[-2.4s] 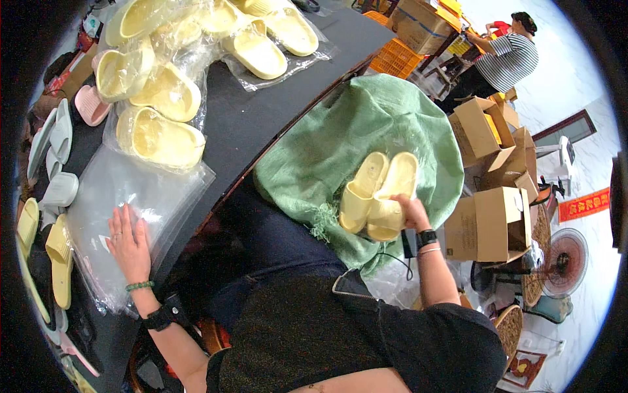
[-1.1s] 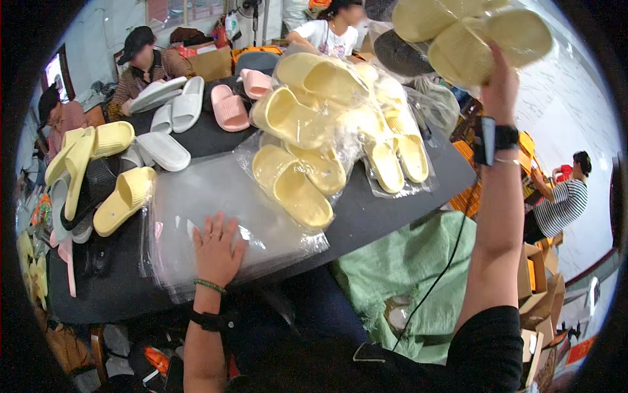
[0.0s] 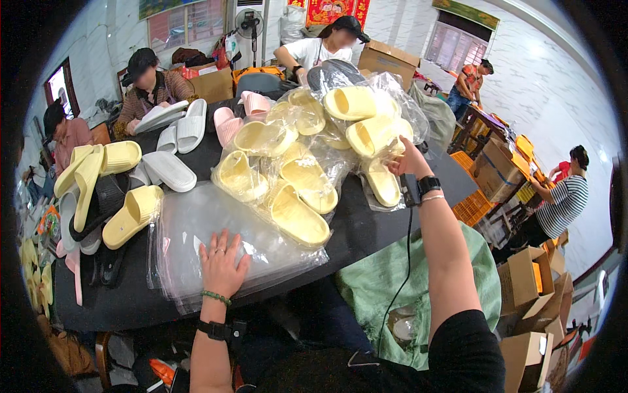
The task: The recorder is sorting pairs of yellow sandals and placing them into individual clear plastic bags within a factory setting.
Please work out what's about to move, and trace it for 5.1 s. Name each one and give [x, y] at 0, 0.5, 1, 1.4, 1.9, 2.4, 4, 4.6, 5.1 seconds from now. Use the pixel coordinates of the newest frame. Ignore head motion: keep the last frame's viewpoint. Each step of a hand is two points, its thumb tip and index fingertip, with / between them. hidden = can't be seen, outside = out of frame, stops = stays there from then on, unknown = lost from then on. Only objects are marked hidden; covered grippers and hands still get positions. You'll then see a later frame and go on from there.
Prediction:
bagged pair of yellow sandals: [367, 120] [381, 158] [378, 167] stops
pair of yellow sandals: [251, 157] [251, 157] [251, 157] [251, 157] [251, 157] [251, 157] [242, 154] [205, 221] [205, 221]
clear plastic bag: [249, 160] [249, 160] [249, 160] [249, 160] [249, 160] [249, 160] [238, 162] [199, 235] [199, 235]
bagged pair of yellow sandals: [302, 196] [302, 196] [302, 196] [302, 196] [302, 196] [302, 196] [302, 196] [302, 196] [288, 183]
left hand: [246, 257]/[236, 238] [245, 254]/[235, 233] [242, 254]/[234, 234] [234, 251]/[229, 230] [254, 250]/[250, 230] [270, 243]/[261, 223] [258, 249]/[247, 231] [254, 254]/[243, 231] [251, 255]/[241, 236]
right hand: [402, 134]/[391, 150] [398, 172]/[396, 184] [404, 212]/[402, 227] [393, 314]/[394, 319] [385, 338]/[389, 330] [414, 299]/[408, 299] [260, 144]/[263, 138] [256, 224]/[256, 214] [303, 196]/[293, 178]

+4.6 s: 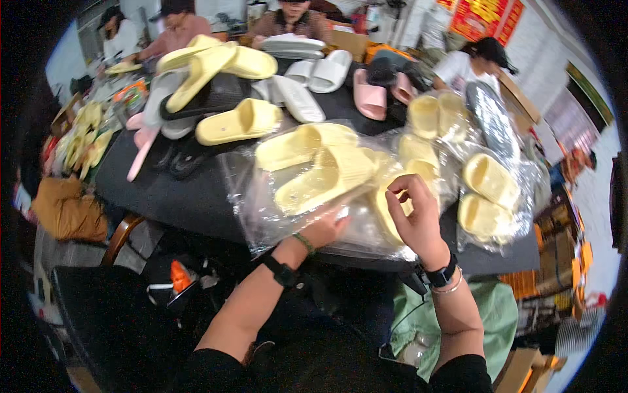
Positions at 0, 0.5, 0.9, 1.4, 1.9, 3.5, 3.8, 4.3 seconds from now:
pair of yellow sandals: [316, 165] [316, 165] [316, 165] [333, 180] [363, 195] [363, 195] [350, 187] [358, 173]
clear plastic bag: [302, 177] [302, 177] [302, 177] [319, 185] [336, 195] [336, 195] [339, 190] [346, 178]
bagged pair of yellow sandals: [407, 177] [409, 173] [407, 164] [417, 173] [412, 162] [390, 127] stops
left hand: [349, 221]/[350, 194] [345, 221]/[343, 198] [343, 220]/[340, 199] [347, 223]/[337, 205] [345, 222]/[338, 204] [337, 228]/[336, 199] [339, 224]/[333, 199] [341, 215]/[341, 203]
right hand: [386, 199]/[392, 190] [415, 191]/[414, 171] [417, 170]/[409, 148] [383, 232]/[383, 227] [415, 212]/[415, 207] [360, 266]/[372, 224] [334, 229]/[337, 190] [355, 206]/[356, 177]

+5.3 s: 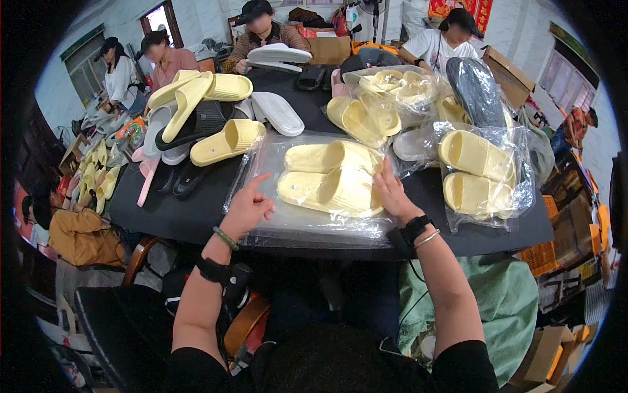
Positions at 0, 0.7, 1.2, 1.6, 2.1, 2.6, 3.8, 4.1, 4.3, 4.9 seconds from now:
pair of yellow sandals: [332, 177] [329, 178] [332, 174] [336, 174] [331, 177] [241, 168] [305, 196] stops
clear plastic bag: [319, 182] [315, 184] [320, 176] [327, 174] [331, 180] [327, 185] [311, 191] stops
left hand: [271, 203]/[268, 180] [292, 172]/[278, 178] [258, 165]/[264, 163] [311, 191]/[328, 160] [317, 170]/[317, 168] [228, 168]/[228, 167] [302, 201]/[298, 198] stops

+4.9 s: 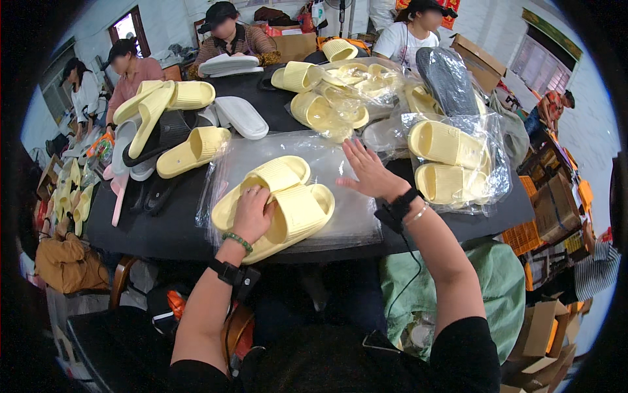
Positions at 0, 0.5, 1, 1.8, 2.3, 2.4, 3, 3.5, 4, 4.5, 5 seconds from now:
pair of yellow sandals: [275, 206] [300, 183] [259, 183] [227, 194] [197, 145] [176, 85] [143, 105] [139, 111] stops
pair of yellow sandals: [361, 80] [361, 80] [361, 80] [361, 80] [361, 80] [361, 80] [361, 80] [361, 80] [361, 80] [359, 81] [341, 56]
clear plastic bag: [361, 84] [361, 84] [361, 84] [361, 84] [361, 84] [361, 84] [361, 84] [361, 84] [361, 84] [357, 84] [327, 59]
left hand: [272, 204]/[267, 198] [308, 176]/[301, 173] [259, 174]/[254, 175] [242, 249]/[231, 217] [151, 152]/[157, 127] [126, 99]/[126, 79] [139, 134]/[138, 131] [277, 205]/[273, 177] [295, 220]/[289, 196] stops
right hand: [339, 183]/[348, 144] [336, 226]/[336, 190] [337, 221]/[351, 179] unknown

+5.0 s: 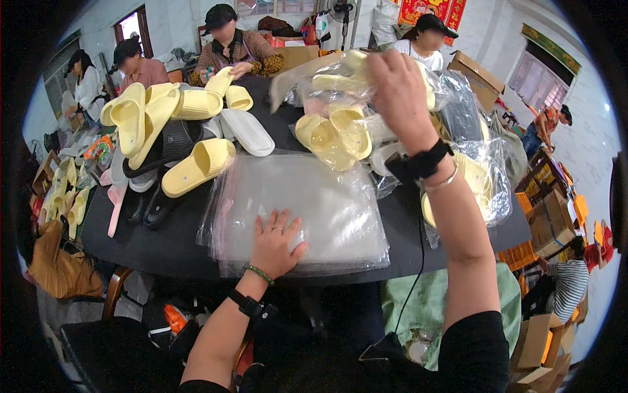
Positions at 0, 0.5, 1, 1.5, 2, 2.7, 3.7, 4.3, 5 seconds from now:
pair of yellow sandals: [358, 81] [320, 195] [316, 194] [316, 198] [316, 198] [315, 200] [310, 193] [308, 196] [305, 199]
clear plastic bag: [343, 83] [304, 202] [299, 196] [290, 199] [294, 199] [299, 203] [290, 197] [291, 201] [287, 203]
left hand: [303, 244]/[297, 221] [302, 248]/[296, 227] [297, 245]/[286, 223] [284, 258]/[277, 245] [332, 273]/[333, 252] [357, 275]/[365, 246] [234, 152]/[243, 130] [251, 169]/[252, 164] [246, 190]/[232, 166]
right hand: [376, 78]/[374, 65] [292, 241]/[284, 214] [373, 162]/[383, 158] [347, 156]/[350, 154] [351, 153]/[354, 152] [354, 149]/[358, 149] [350, 196]/[361, 178] unknown

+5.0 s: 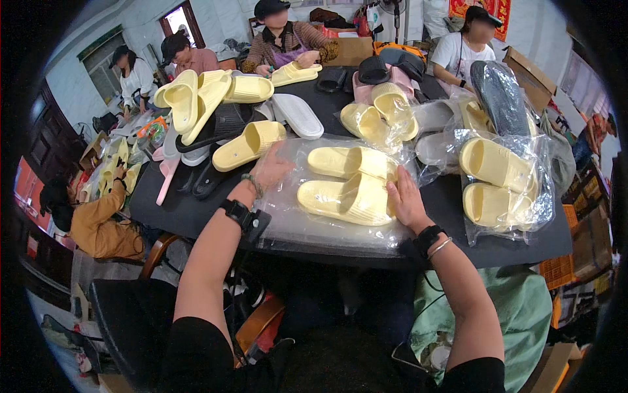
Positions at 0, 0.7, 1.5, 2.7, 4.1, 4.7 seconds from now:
pair of yellow sandals: [350, 183] [345, 182] [346, 186] [349, 186] [274, 140] [294, 190]
clear plastic bag: [332, 185] [330, 182] [337, 187] [338, 187] [343, 196] [351, 195]
left hand: [293, 169]/[281, 146] [292, 134]/[279, 138] [330, 193]/[347, 167] [347, 183]/[358, 169] [263, 147]/[266, 130] [299, 179]/[285, 179]
right hand: [389, 184]/[401, 167] [384, 184]/[398, 167] [384, 185]/[400, 170] [381, 185]/[398, 169] [369, 199]/[390, 173] [375, 194]/[397, 168]

